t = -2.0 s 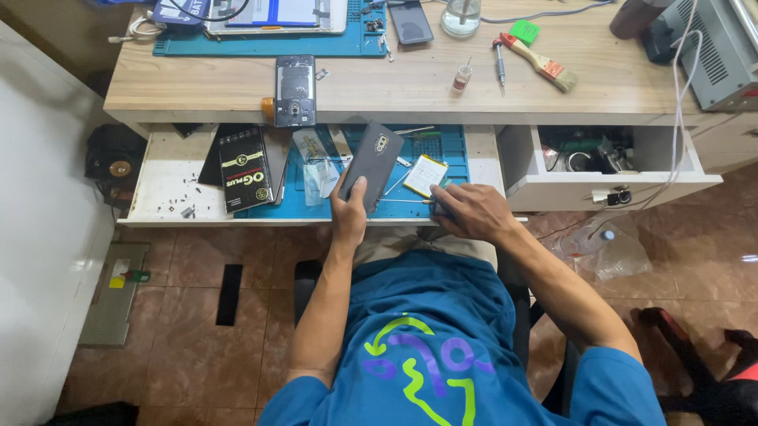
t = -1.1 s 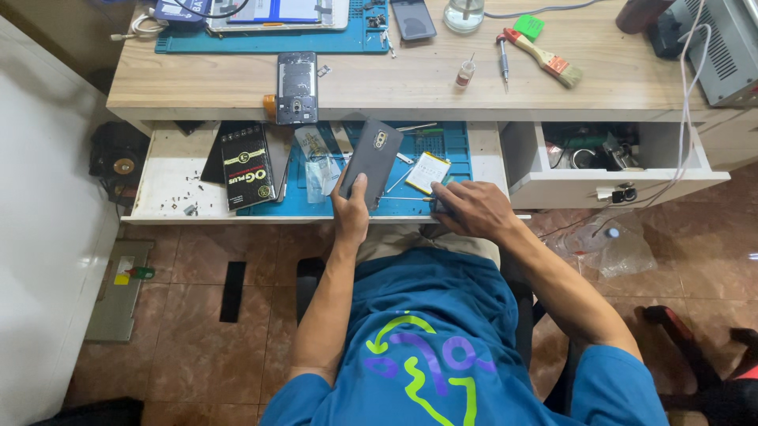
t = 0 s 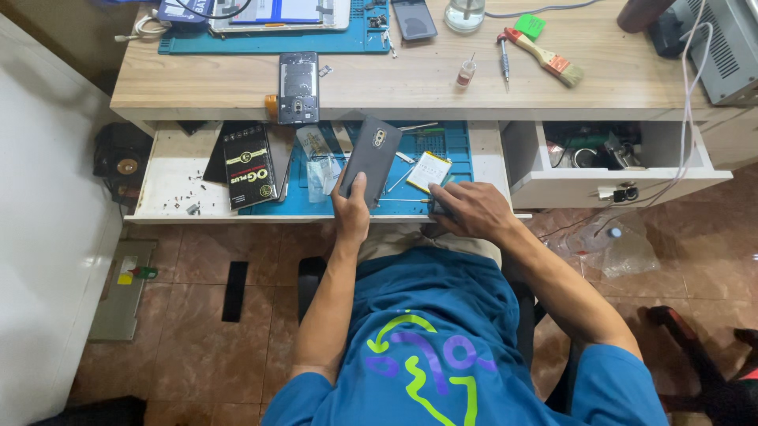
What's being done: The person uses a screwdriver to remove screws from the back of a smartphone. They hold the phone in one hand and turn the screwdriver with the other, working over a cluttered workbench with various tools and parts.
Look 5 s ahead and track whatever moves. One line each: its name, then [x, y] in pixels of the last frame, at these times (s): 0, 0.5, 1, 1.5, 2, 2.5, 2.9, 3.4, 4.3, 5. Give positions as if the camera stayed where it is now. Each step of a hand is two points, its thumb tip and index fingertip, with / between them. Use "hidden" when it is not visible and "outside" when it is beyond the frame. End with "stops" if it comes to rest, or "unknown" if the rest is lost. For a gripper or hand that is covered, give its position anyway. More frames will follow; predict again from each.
dark gray smartphone: [371, 160] [371, 161] [372, 161] [373, 161] [391, 169] [412, 193] [411, 192] [421, 164] [449, 143] [434, 150]
black electric screwdriver: [439, 204] [441, 204] [440, 202] [440, 201] [451, 188] [460, 191] [461, 195] [481, 156] [512, 144] [497, 148]
left hand: [360, 174]/[357, 157] [363, 173]/[359, 156] [363, 174]/[359, 158] [363, 173]/[360, 156] [373, 176]/[381, 167] [395, 190]/[393, 197] [390, 191]/[387, 198] [394, 162]/[397, 175] [380, 175]/[387, 158] [379, 170]/[372, 175]
right hand: [437, 216]/[427, 187] [436, 216]/[427, 188] [435, 214]/[428, 186] [436, 213]/[429, 184] [445, 201]/[444, 168] [454, 199]/[447, 169] [458, 209]/[452, 172] [455, 154]/[467, 128] [487, 135]/[504, 117] [473, 143]/[489, 123]

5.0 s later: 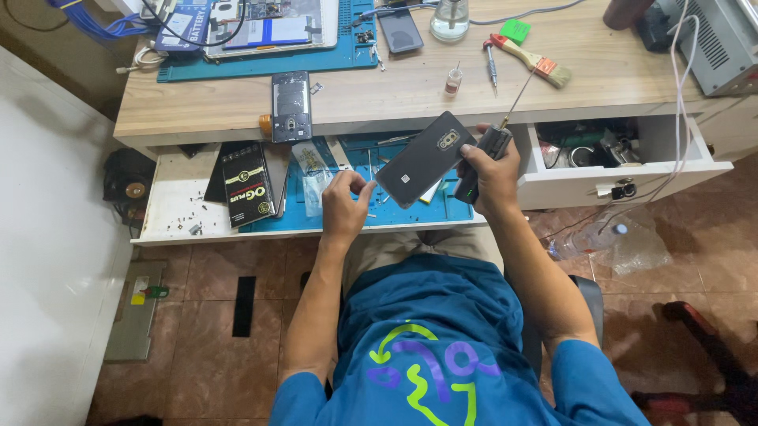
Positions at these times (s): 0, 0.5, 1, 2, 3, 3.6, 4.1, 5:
dark gray smartphone: [425, 160] [399, 171] [372, 171] [370, 176] stops
black electric screwdriver: [487, 154] [460, 166] [454, 199] [452, 202] [452, 205] [452, 204] [447, 210] [449, 210]
left hand: [373, 182]/[366, 187] [384, 176]/[389, 171] [360, 179]/[364, 169] [359, 183]/[365, 171] stops
right hand: [463, 150]/[477, 129] [436, 161]/[450, 141] [450, 213]/[453, 180] [449, 217]/[447, 184] [448, 220]/[445, 191] [447, 219]/[444, 188] [445, 224]/[442, 193] [447, 226]/[442, 195]

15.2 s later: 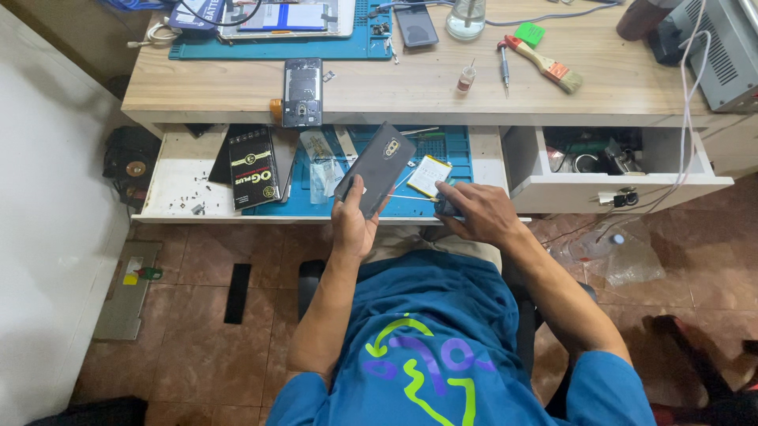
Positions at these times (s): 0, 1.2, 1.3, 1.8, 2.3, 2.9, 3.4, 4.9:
dark gray smartphone: [375, 169] [422, 184] [398, 169] [441, 157] [451, 145] [445, 137] [401, 156] [372, 142]
black electric screwdriver: [445, 204] [473, 194] [502, 185] [502, 158] [508, 153] [504, 140] [455, 130] [449, 197]
left hand: [357, 175]/[361, 170] [401, 187]/[401, 190] [370, 172]/[373, 177] [416, 179]/[417, 176] [374, 187]/[374, 171] [360, 162]/[363, 152] [399, 150]/[429, 157] [353, 127]/[388, 135]
right hand: [443, 217]/[437, 185] [470, 206]/[463, 172] [492, 198]/[496, 162] [476, 153]/[489, 131] [483, 145]/[495, 131] [481, 134]/[492, 115] [430, 140]/[446, 110] [448, 205]/[442, 178]

